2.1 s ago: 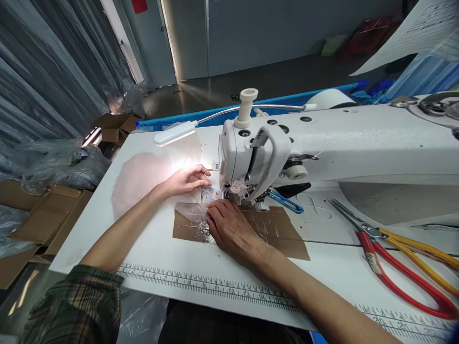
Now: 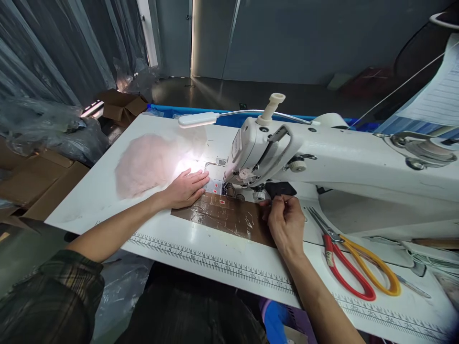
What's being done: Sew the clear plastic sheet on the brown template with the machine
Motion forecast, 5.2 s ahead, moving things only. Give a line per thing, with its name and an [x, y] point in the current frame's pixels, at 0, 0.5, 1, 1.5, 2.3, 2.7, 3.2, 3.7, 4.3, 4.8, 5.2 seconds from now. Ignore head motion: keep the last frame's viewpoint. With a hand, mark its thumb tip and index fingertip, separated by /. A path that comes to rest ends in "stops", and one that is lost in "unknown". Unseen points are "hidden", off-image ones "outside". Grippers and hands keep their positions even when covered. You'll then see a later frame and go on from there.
blue thread snips: hidden [285, 199] [280, 205] [281, 207] [283, 208] [276, 206] [272, 210] hidden hidden [266, 209] [235, 216]
sheer translucent sheet: [195, 174] [194, 172] [195, 173] [195, 172] [195, 173] [196, 168] [196, 171] [196, 172] [195, 173] [193, 171] [197, 186]
left hand: [204, 189]/[211, 180] [202, 188]/[209, 181] [202, 189]/[210, 181] [202, 189]/[210, 181] [202, 190]/[210, 182] [206, 191]/[210, 180] [206, 192]/[213, 187] [206, 192]/[212, 186] [203, 192]/[212, 185] [200, 186]/[205, 189] [206, 209]/[208, 207]
right hand: [274, 195]/[270, 201] [274, 195]/[271, 189] [270, 199]/[264, 193] [270, 202]/[266, 196] [272, 203]/[267, 198] [268, 203]/[263, 199] [261, 201]/[260, 202] [262, 199]/[258, 202] [264, 201]/[259, 204] [254, 203]/[253, 207] [233, 216]/[223, 198]

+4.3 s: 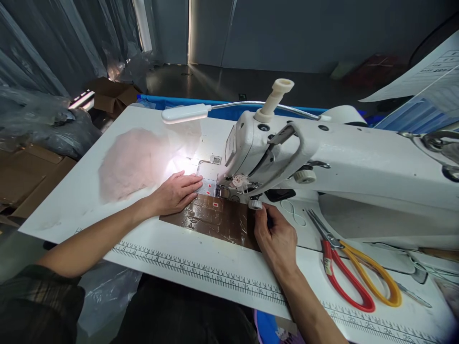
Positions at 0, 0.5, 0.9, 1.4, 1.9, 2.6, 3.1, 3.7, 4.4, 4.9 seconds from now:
blue thread snips: hidden [262, 213] [228, 221] [223, 206] [245, 217] [282, 236] stops
sheer translucent sheet: [186, 172] [184, 170] [187, 188] [188, 184] [188, 195] [195, 200] [198, 195] [195, 198] [197, 183] [198, 181]
left hand: [195, 193]/[205, 186] [191, 188]/[197, 190] [196, 214]/[199, 211] [203, 199]/[201, 202] [201, 223]/[205, 219] [215, 197]/[211, 190] [205, 170]/[206, 176] [209, 208]/[209, 195] [209, 199]/[213, 187] [211, 198]/[214, 190]
right hand: [260, 205]/[255, 205] [249, 207]/[248, 209] [226, 221]/[216, 200] [226, 211]/[225, 197] [242, 217]/[242, 207] [218, 230]/[202, 222] [234, 220]/[217, 210] [226, 228]/[210, 220] [229, 219]/[214, 212] [224, 217]/[210, 208]

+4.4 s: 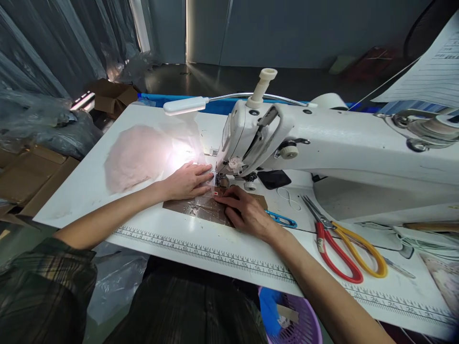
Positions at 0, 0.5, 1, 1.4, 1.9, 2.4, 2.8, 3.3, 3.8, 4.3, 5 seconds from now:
blue thread snips: [278, 219] [278, 219] [278, 219] [274, 217] [242, 204] [216, 192] [210, 193] [248, 203] [292, 214] stops
sheer translucent sheet: [198, 174] [199, 172] [200, 169] [196, 174] [189, 195] [186, 197] [185, 195] [192, 208] [192, 205] [188, 202] [193, 205]
left hand: [210, 188]/[213, 178] [212, 187]/[214, 180] [211, 186]/[216, 175] [204, 184]/[205, 186] [213, 246]/[213, 231] [203, 226]/[202, 211] [202, 224]/[201, 211] [215, 191]/[209, 186] [201, 166]/[201, 172] [205, 148]/[205, 151] [213, 184]/[212, 178]
right hand: [229, 205]/[215, 200] [224, 204]/[211, 197] [231, 202]/[216, 194] [267, 215]/[261, 203] [243, 204]/[243, 214] [215, 188]/[222, 202] [205, 190]/[214, 202] [259, 199]/[260, 198] [238, 204]/[231, 204] [221, 194]/[215, 191] [224, 198]/[215, 189]

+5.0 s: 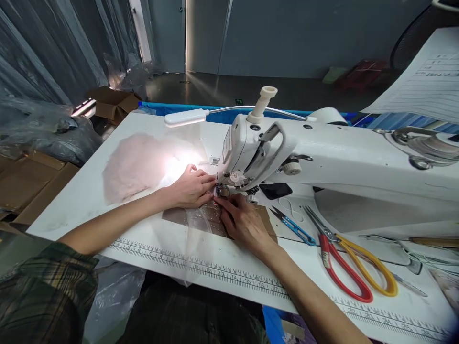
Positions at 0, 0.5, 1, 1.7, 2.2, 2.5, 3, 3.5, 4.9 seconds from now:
sheer translucent sheet: [192, 216] [191, 215] [187, 221] [188, 211] [193, 210] [196, 205] [195, 201] [195, 202] [197, 209]
left hand: [213, 193]/[211, 187] [212, 190]/[215, 186] [206, 197]/[211, 199] [206, 178]/[207, 175] [203, 188]/[192, 193] [205, 201]/[208, 187] [219, 215]/[213, 205] [209, 205]/[209, 198] [218, 225]/[209, 217]
right hand: [224, 209]/[214, 199] [222, 205]/[216, 196] [239, 208]/[230, 203] [234, 211]/[224, 204] [208, 241]/[198, 234] [214, 234]/[203, 225] [236, 218]/[220, 219] [217, 210]/[214, 206] [233, 226]/[234, 212]

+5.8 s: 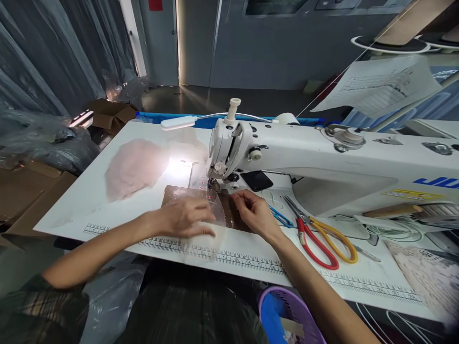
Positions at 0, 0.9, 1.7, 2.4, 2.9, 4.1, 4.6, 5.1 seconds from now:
sheer translucent sheet: [199, 209] [189, 200] [188, 202] [190, 193] [190, 188] [194, 191] stops
left hand: [218, 238]/[214, 223] [203, 197]/[206, 194] [206, 221]/[205, 218] [201, 176]/[197, 180] [207, 165]/[203, 169] [197, 217]/[197, 216] [200, 213]/[202, 214] [201, 213]/[202, 213]
right hand: [232, 195]/[230, 201] [219, 206]/[211, 205] [216, 278]/[228, 294] [216, 209]/[201, 203] [218, 210]/[202, 204] [216, 203]/[204, 195] stops

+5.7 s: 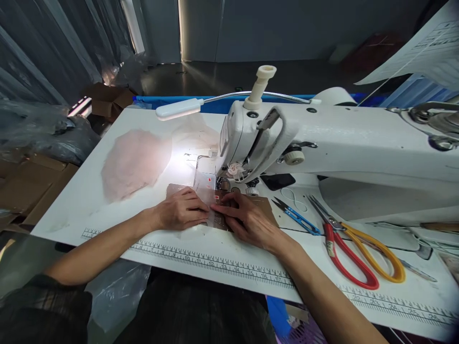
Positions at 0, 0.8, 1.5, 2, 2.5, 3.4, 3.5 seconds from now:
left hand: [206, 219]/[207, 218] [205, 218]/[207, 218] [206, 218]/[209, 219] [206, 218]/[209, 218] [208, 218]/[209, 212] [210, 201]/[212, 188] [210, 201]/[212, 188]
right hand: [229, 214]/[209, 207] [226, 204]/[211, 192] [228, 204]/[212, 191] [232, 213]/[212, 205] [228, 214]/[210, 208] stops

